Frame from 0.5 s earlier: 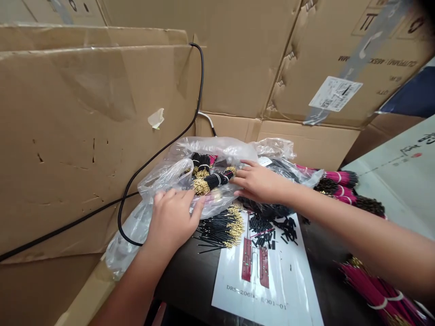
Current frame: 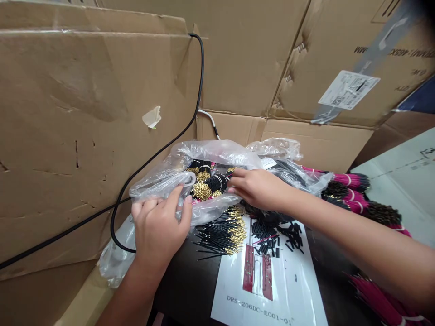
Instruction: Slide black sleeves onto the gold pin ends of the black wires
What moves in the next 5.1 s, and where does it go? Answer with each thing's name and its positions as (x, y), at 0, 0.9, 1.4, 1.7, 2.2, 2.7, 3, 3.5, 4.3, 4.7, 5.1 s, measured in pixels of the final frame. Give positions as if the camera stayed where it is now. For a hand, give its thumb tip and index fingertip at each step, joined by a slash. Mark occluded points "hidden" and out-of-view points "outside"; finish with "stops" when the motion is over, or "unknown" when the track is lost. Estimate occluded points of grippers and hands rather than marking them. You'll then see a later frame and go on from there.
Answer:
clear plastic bag of wire bundles: (189, 183) (181, 188) (184, 184) (184, 182) (188, 181) (189, 180) stops
tied bundle of black gold-tipped wires: (211, 186) (210, 188) (213, 171) (213, 170) (219, 169) stops
tied bundle of pink gold-tipped wires: (411, 300) (411, 300) (411, 300) (411, 300) (411, 300) (411, 300) (411, 300) (411, 300) (393, 284) (400, 284) (374, 295)
tied bundle of pink gold-tipped wires: (387, 306) (387, 306) (387, 306) (387, 306) (387, 306) (387, 306) (387, 306) (387, 306) (387, 306) (387, 306) (363, 298)
left hand: (187, 202)/(181, 186) (180, 245)/(174, 224) (200, 224)/(196, 226) (199, 222)/(198, 222) (203, 221)/(202, 217) (210, 237)/(213, 225) (252, 263)/(258, 256) (311, 267)/(302, 258) (280, 241)/(278, 241) (270, 231)/(271, 227) (212, 215)/(207, 206)
right hand: (232, 189)/(235, 189) (220, 193)/(210, 183) (226, 172)/(215, 162) (227, 167)/(212, 162) (229, 166)/(210, 158) (414, 263)/(394, 237) outside/(399, 314) (379, 325)/(378, 298) (390, 295)/(405, 301) (396, 290)/(400, 293) (366, 307)/(375, 295)

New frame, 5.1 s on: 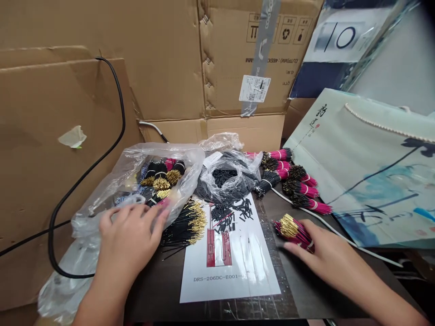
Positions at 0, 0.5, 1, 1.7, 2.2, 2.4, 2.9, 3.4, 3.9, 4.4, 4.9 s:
tied bundle of pink gold-tipped wires: (297, 233) (271, 206) (220, 197) (169, 188) stops
tied bundle of pink gold-tipped wires: (289, 237) (270, 221) hidden hidden hidden hidden hidden hidden hidden hidden hidden
pile of loose black gold-tipped wires: (185, 225) (185, 225) (185, 225) (177, 232) (178, 235) (178, 237) (186, 236) (192, 236) (193, 243) (196, 256) (196, 256)
pile of small black sleeves: (230, 215) (230, 215) (230, 215) (230, 215) (230, 215) (230, 215) (222, 223) (226, 218) (223, 216) (219, 213) (219, 213)
left hand: (165, 215)/(161, 209) (148, 228)/(156, 219) (138, 220)/(142, 214) (143, 209)/(141, 198) (143, 221)/(155, 212) (144, 222)/(155, 211) (177, 242)/(183, 221) (203, 253)/(197, 216) (199, 258)/(196, 227) (199, 274)/(197, 240) (197, 275)/(195, 239)
right hand: (291, 243)/(298, 233) (261, 222)/(265, 218) (165, 189)/(159, 181) (172, 261)/(173, 212) (175, 259)/(174, 223) (176, 262)/(174, 227) (210, 218)/(203, 208) (232, 236)/(221, 218) (227, 224)/(221, 218) (210, 222)/(207, 220) (204, 215)/(205, 216)

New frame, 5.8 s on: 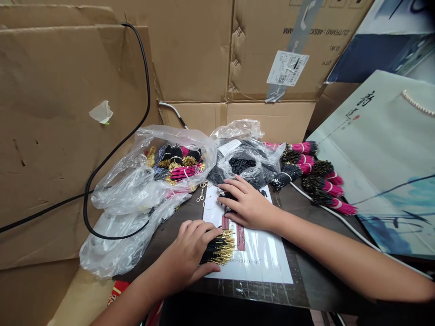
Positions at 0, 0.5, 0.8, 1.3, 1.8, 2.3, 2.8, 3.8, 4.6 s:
pile of loose black gold-tipped wires: (216, 247) (226, 247) (231, 246) (244, 244) (250, 241) (252, 238) (247, 236) stops
pile of small black sleeves: (232, 201) (241, 200) (242, 200) (247, 198) (248, 198) (250, 200) (247, 200) (259, 196) (259, 196)
left hand: (219, 267)/(221, 233) (232, 269)/(233, 231) (238, 270)/(241, 231) (253, 267)/(255, 230) (263, 263)/(262, 227) (263, 256)/(259, 220) (216, 221)/(223, 213) (236, 200)/(232, 196) (231, 198)/(229, 199)
right hand: (229, 216)/(220, 201) (256, 221)/(247, 195) (254, 220)/(246, 197) (265, 227)/(255, 201) (260, 205)/(257, 193) (262, 202)/(258, 198) (256, 199)/(256, 201) (254, 203)/(255, 203) (257, 195)/(255, 198)

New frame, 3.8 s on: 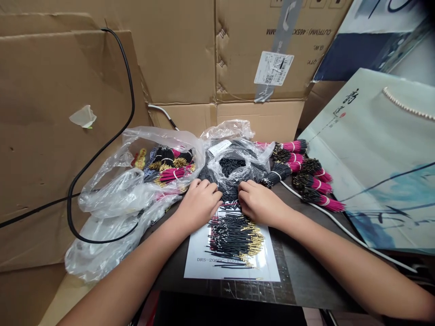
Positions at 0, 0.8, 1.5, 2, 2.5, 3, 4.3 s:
pile of loose black gold-tipped wires: (235, 236) (235, 236) (235, 236) (235, 236) (235, 236) (229, 237) (226, 233)
single pink wire: hidden (230, 198) (274, 202) (280, 213) (287, 215) stops
left hand: (223, 200)/(220, 197) (218, 199)/(217, 200) (222, 206)/(223, 206) (222, 204)/(221, 206) (222, 214)/(225, 214) (233, 226)/(232, 213) (223, 222)/(234, 219)
right hand: (242, 203)/(244, 203) (243, 195)/(242, 198) (292, 203)/(285, 200) (293, 217)/(285, 210) (299, 204)/(287, 206) (234, 276)/(229, 238) (233, 239)/(234, 239)

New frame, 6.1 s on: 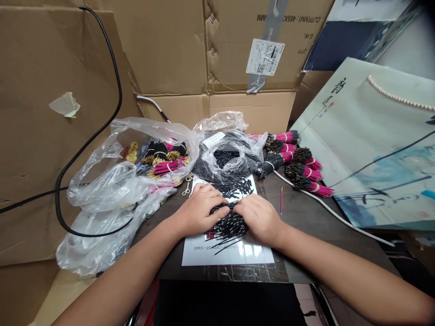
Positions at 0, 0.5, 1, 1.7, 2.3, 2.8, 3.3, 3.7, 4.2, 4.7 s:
pile of loose black gold-tipped wires: (228, 225) (234, 219) (234, 218) (237, 218) (232, 219) stops
untied bunch of black gold-tipped wires: (232, 208) (312, 184) (310, 196) (315, 217) (304, 227) (294, 235) (244, 198) (236, 201) (235, 191) (236, 184)
left hand: (229, 210)/(229, 206) (244, 245)/(232, 207) (237, 232)/(233, 207) (238, 227)/(236, 202) (351, 266)/(353, 241) (301, 228)/(293, 204) (248, 183)/(247, 196) (243, 187)/(240, 195) (240, 178)/(234, 191) (242, 194)/(246, 182)
right hand: (240, 214)/(235, 212) (305, 180)/(297, 182) (292, 191)/(297, 195) (288, 206)/(299, 217) (300, 223)/(302, 206) (286, 222)/(290, 227) (263, 189)/(247, 156) (248, 187)/(214, 170) (239, 186)/(252, 183) (243, 170)/(257, 181)

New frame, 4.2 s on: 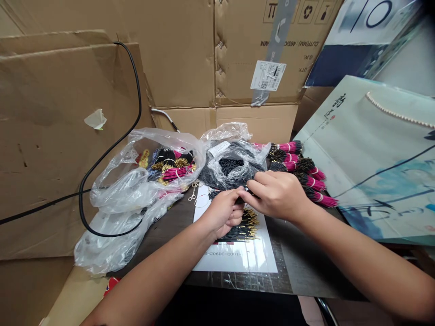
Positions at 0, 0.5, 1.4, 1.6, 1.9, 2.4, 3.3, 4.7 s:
untied bunch of black gold-tipped wires: (240, 197) (241, 192) (229, 191) (223, 190) (221, 189) (220, 189) (220, 194) hidden
left hand: (245, 185)/(238, 198) (247, 201)/(250, 190) (242, 192)/(223, 202) (239, 189)/(227, 207) (238, 187)/(229, 207) (236, 188)/(228, 210) (236, 190)/(237, 206) (334, 242)/(333, 232)
right hand: (244, 193)/(256, 191) (248, 178)/(261, 189) (295, 184)/(289, 180) (307, 208)/(294, 204) (311, 220)/(305, 221) (309, 210)/(309, 212) (266, 227)/(270, 202) (299, 248)/(284, 228)

